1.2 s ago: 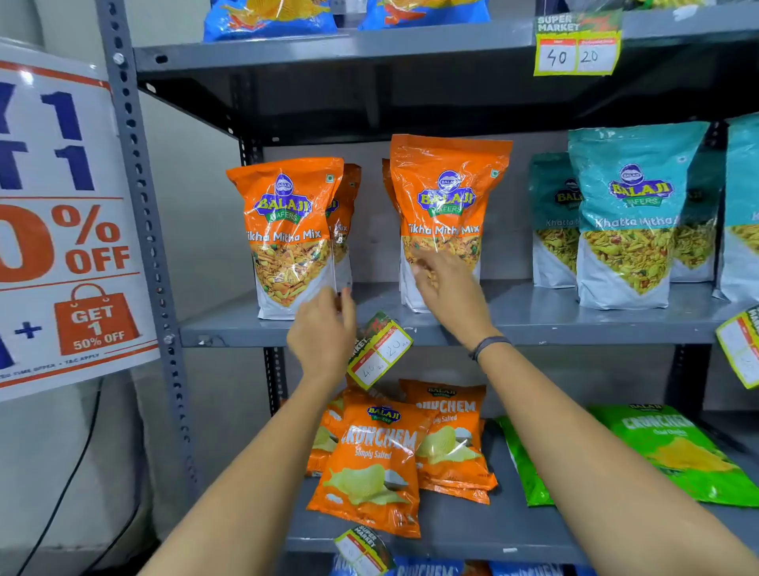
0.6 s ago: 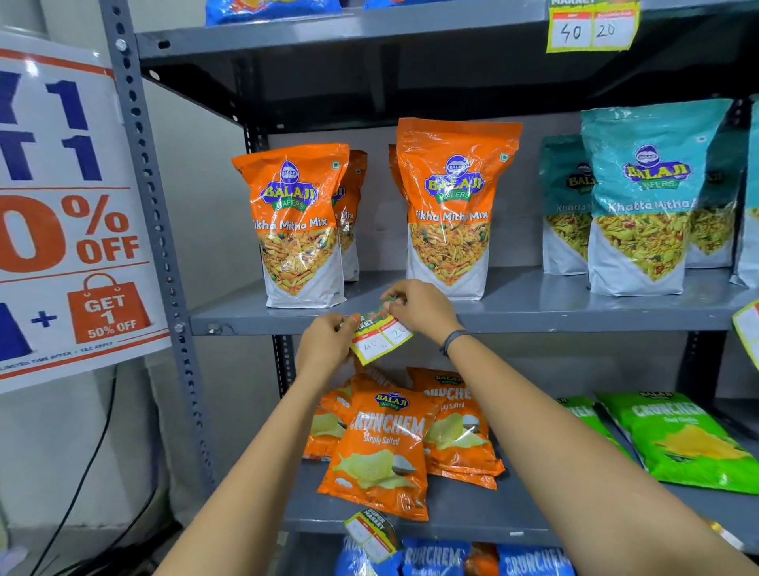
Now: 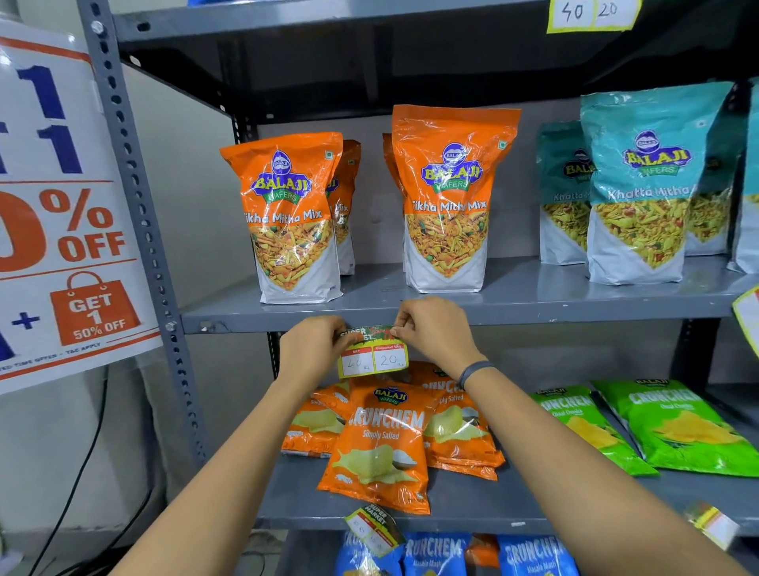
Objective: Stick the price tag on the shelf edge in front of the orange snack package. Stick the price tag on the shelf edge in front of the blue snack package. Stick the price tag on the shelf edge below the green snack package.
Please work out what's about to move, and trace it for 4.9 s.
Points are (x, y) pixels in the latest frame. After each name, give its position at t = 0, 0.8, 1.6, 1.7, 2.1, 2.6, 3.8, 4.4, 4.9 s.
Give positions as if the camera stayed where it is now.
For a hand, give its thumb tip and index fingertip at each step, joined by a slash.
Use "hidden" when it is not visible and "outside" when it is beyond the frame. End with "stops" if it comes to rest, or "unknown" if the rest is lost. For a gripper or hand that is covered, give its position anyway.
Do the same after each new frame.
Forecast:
yellow-bordered price tag: (372, 354) (389, 333) hidden hidden hidden hidden hidden hidden hidden
yellow-bordered price tag: (750, 318) (750, 318) outside outside outside (743, 319) (674, 330) stops
yellow-bordered price tag: (712, 524) (712, 524) (712, 524) (712, 524) (712, 524) (712, 524) (694, 538) (707, 557) (679, 559)
left hand: (362, 327)/(345, 330) (382, 306)/(347, 294) outside outside outside outside/(733, 300) (698, 557)/(681, 574) (688, 527)/(685, 555) (665, 539)/(648, 550)
right hand: (389, 324)/(399, 324) (427, 306)/(433, 306) outside outside outside outside (704, 513)/(695, 494) (702, 514)/(711, 517) (725, 560)/(741, 552)

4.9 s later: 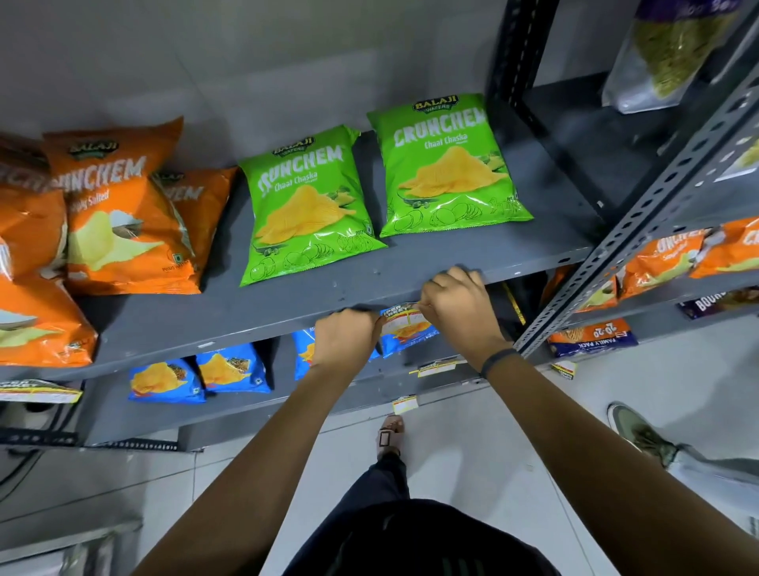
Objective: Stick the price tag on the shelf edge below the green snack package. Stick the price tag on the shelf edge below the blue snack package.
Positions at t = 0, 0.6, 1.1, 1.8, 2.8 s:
yellow-bordered price tag: (401, 318) (409, 307) (420, 301) stops
yellow-bordered price tag: (38, 391) (38, 391) (38, 391) (52, 381) (82, 391)
left hand: (377, 314)/(363, 325) (396, 293)/(365, 303) (313, 342)/(299, 359) outside (31, 394)/(22, 408)
right hand: (428, 321)/(440, 314) (420, 295)/(431, 297) (356, 333)/(357, 328) (56, 397)/(79, 386) (103, 390)/(106, 396)

